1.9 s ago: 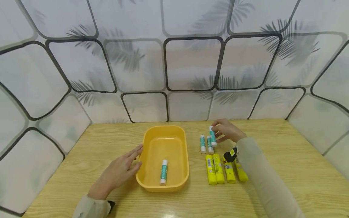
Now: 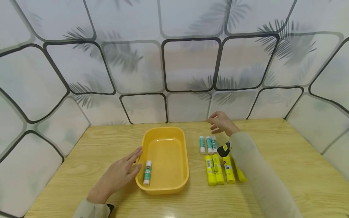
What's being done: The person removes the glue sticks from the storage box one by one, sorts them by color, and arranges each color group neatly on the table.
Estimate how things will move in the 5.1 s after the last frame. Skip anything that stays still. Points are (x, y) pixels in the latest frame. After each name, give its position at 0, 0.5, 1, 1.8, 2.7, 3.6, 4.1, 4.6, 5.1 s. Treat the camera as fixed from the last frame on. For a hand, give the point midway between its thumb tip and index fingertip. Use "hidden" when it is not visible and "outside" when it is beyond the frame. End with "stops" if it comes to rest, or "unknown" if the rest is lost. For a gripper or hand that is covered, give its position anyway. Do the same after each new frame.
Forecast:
teal and white glue stick: (148, 173) (148, 173) (148, 173) (148, 173) (147, 169) (168, 146) (180, 142) (195, 138) (203, 138)
right hand: (208, 120) (178, 123) (156, 140) (149, 158) (144, 161) (164, 137) (176, 132) (191, 129) (199, 129)

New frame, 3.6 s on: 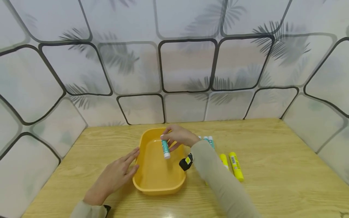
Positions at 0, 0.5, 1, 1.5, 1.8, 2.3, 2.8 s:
teal and white glue stick: (165, 147) (177, 142) (192, 139) (200, 139) (205, 138) (215, 138) (220, 140)
right hand: (162, 138) (174, 133) (188, 130) (196, 129) (200, 129) (210, 129) (216, 131)

